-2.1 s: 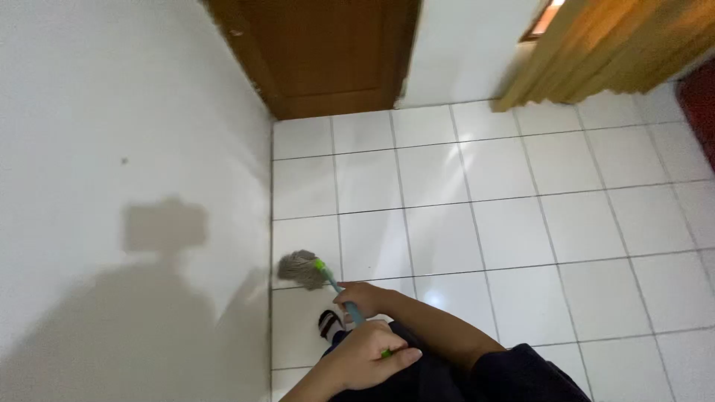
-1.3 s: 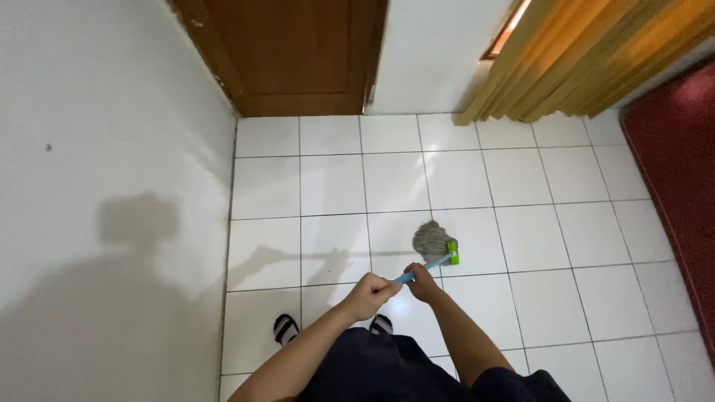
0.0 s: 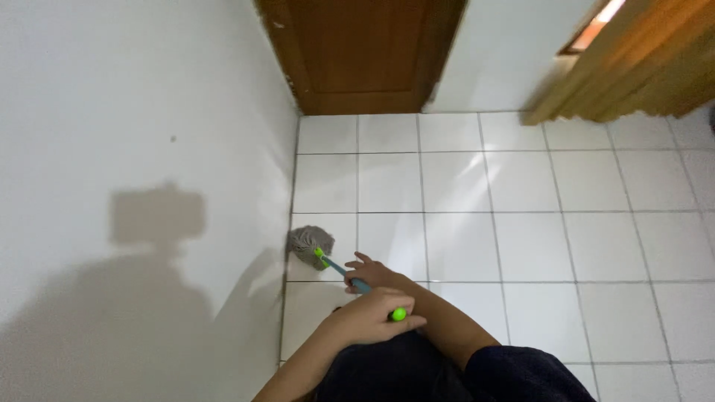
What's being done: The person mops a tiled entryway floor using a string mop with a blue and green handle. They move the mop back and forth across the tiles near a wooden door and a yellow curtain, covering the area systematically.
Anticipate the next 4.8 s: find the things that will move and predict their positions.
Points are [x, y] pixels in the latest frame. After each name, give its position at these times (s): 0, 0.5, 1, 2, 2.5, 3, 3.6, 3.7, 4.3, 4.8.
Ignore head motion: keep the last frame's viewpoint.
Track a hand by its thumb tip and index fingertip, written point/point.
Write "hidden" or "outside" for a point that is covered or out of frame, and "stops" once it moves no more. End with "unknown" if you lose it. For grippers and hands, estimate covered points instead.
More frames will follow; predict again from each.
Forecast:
string mop with blue and green handle: [325, 258] [446, 246] [527, 258] [323, 233] [381, 216] [486, 223] [498, 220] [483, 215] [341, 203] [368, 203]
left hand: [422, 325]/[394, 325] [541, 336]/[515, 331] [530, 329]/[491, 319] [396, 316]/[381, 304] [482, 304]/[459, 291] [532, 298]/[508, 284] [478, 280]/[465, 275] [457, 269]/[442, 267] [383, 255]/[361, 256] [450, 255]/[419, 252]
right hand: [344, 294]/[349, 287] [442, 282]/[450, 282] [478, 273]/[486, 273] [333, 277]/[341, 270] [406, 259]/[400, 254] [466, 258]/[465, 254] [444, 258]/[453, 253] [435, 255]/[438, 253] [331, 252]/[337, 244] [375, 246]/[380, 236]

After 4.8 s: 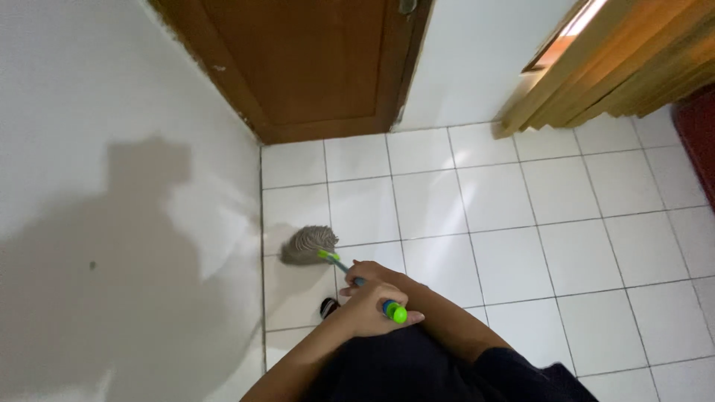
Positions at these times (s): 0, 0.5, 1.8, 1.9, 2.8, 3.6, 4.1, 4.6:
string mop with blue and green handle: [332, 259] [459, 245] [286, 221] [272, 225] [451, 211] [375, 190] [259, 198] [349, 175]
left hand: [419, 321]/[387, 320] [468, 264]/[470, 309] [275, 257]/[300, 292] [273, 259]/[297, 294] [427, 212]/[429, 259] [342, 220]/[360, 264] [295, 255]/[290, 273] [359, 243]/[351, 259]
right hand: [346, 298]/[350, 286] [443, 276]/[449, 277] [290, 248]/[290, 252] [281, 252]/[282, 257] [433, 233]/[431, 232] [358, 226]/[361, 227] [271, 237]/[272, 240] [356, 233]/[360, 237]

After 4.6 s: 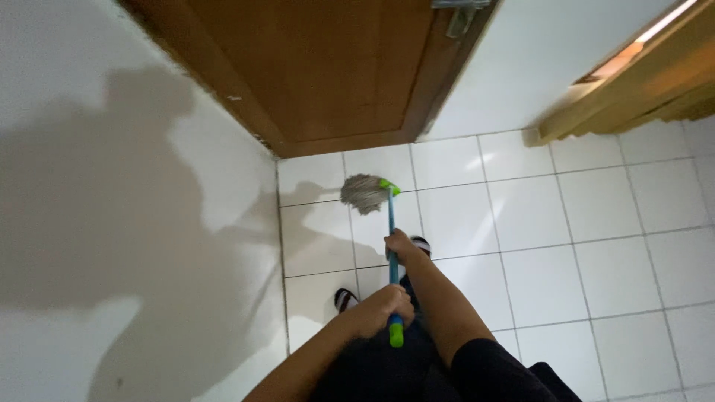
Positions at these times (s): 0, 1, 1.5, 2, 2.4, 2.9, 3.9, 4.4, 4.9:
string mop with blue and green handle: [390, 202] [415, 169] [327, 213] [393, 194] [498, 199] [457, 213] [359, 241] [532, 297] [506, 314]
left hand: [413, 316]/[401, 331] [404, 255]/[414, 276] [372, 309]/[380, 340] [418, 278]/[440, 319] [482, 255]/[488, 304] [447, 271]/[454, 322] [428, 390]/[429, 401] [519, 398]/[504, 398] [495, 393]/outside
right hand: [389, 251]/[393, 256] [383, 220]/[385, 214] [331, 266]/[324, 249] [383, 242]/[381, 237] [469, 228]/[472, 224] [426, 244]/[429, 247] [372, 277]/[367, 273] [497, 296]/[492, 289] [463, 325]/[467, 298]

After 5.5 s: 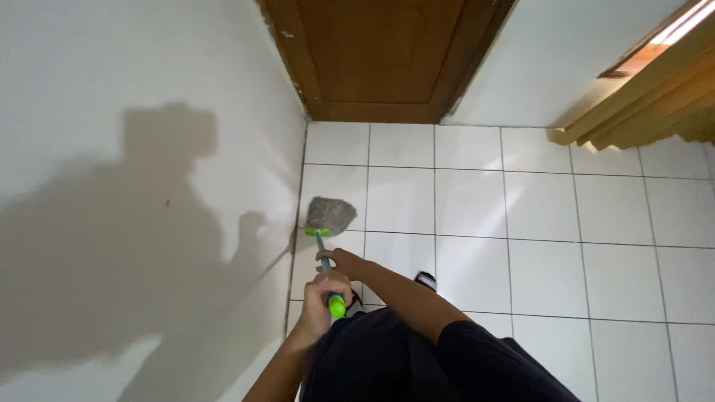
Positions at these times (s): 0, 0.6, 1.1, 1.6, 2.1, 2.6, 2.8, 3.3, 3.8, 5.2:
string mop with blue and green handle: [320, 237] [378, 242] [499, 262] [492, 269] [382, 270] [389, 283] [431, 289] [523, 282] [513, 297] [468, 335]
left hand: [327, 280]/[345, 306] [358, 280]/[373, 320] [482, 273]/[478, 303] [404, 249]/[418, 275] [286, 319]/[294, 338] [315, 313]/[330, 342] [362, 306]/[374, 338] [483, 295]/[491, 328] [492, 341]/[484, 374] [439, 362]/[446, 399]
right hand: [318, 272]/[317, 263] [377, 275]/[371, 265] [473, 278]/[470, 267] [422, 273]/[424, 256] [308, 330]/[311, 321] [328, 328]/[344, 325] [370, 331]/[368, 326] [469, 316]/[474, 305] [466, 318]/[467, 314] [428, 352]/[436, 349]

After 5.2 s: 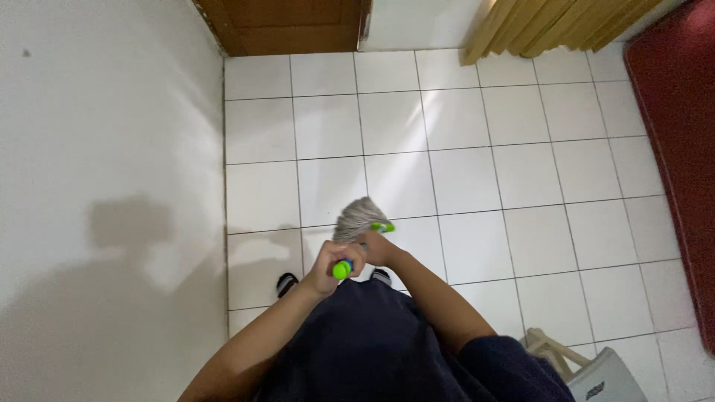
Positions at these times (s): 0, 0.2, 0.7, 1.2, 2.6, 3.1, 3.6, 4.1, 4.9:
string mop with blue and green handle: [373, 228] [419, 233] [421, 243] [284, 264] [454, 284] [380, 285] [213, 316] [280, 311] [436, 311]
left hand: [336, 239]/[347, 272] [369, 235]/[372, 273] [341, 247]/[348, 284] [185, 339]/[205, 363] [403, 286]/[394, 321] [330, 324]/[328, 350] [224, 363]/[222, 401] [297, 390]/outside [380, 329]/[369, 365]
right hand: [348, 257]/[357, 256] [382, 257]/[393, 257] [377, 263]/[376, 257] [266, 300]/[262, 301] [415, 296]/[417, 293] [350, 310]/[349, 309] [220, 345]/[231, 337] [287, 342]/[292, 336] [390, 320]/[400, 325]

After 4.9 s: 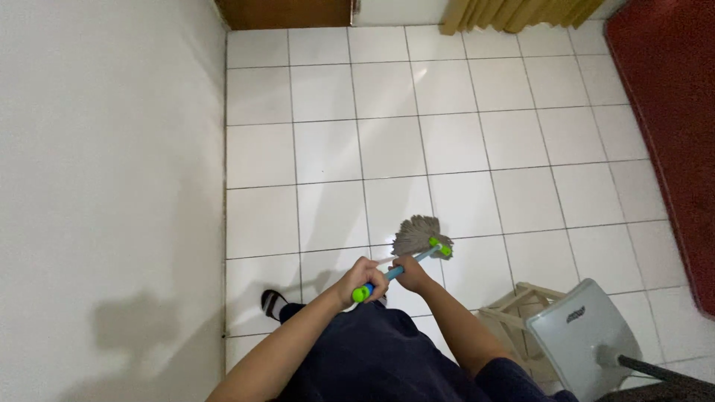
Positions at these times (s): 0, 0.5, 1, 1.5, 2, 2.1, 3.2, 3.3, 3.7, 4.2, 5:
string mop with blue and green handle: [431, 250] [285, 255] [210, 279] [343, 230] [430, 235] [418, 237] [239, 223] [258, 216] [372, 195] [433, 190] [229, 184]
left hand: [376, 258]/[367, 294] [250, 287]/[254, 328] [235, 306]/[228, 341] [348, 274]/[338, 284] [378, 246]/[371, 274] [370, 247]/[365, 277] [259, 274]/[260, 284] [272, 264]/[266, 278] [361, 204]/[357, 236] [369, 190]/[359, 221] [226, 216]/[218, 233]
right hand: [388, 269]/[397, 273] [276, 289]/[271, 282] [238, 306]/[239, 307] [342, 255]/[343, 258] [392, 258]/[396, 261] [385, 260]/[389, 261] [249, 268]/[257, 262] [267, 258]/[276, 254] [359, 223]/[364, 226] [380, 219]/[382, 212] [240, 229]/[241, 228]

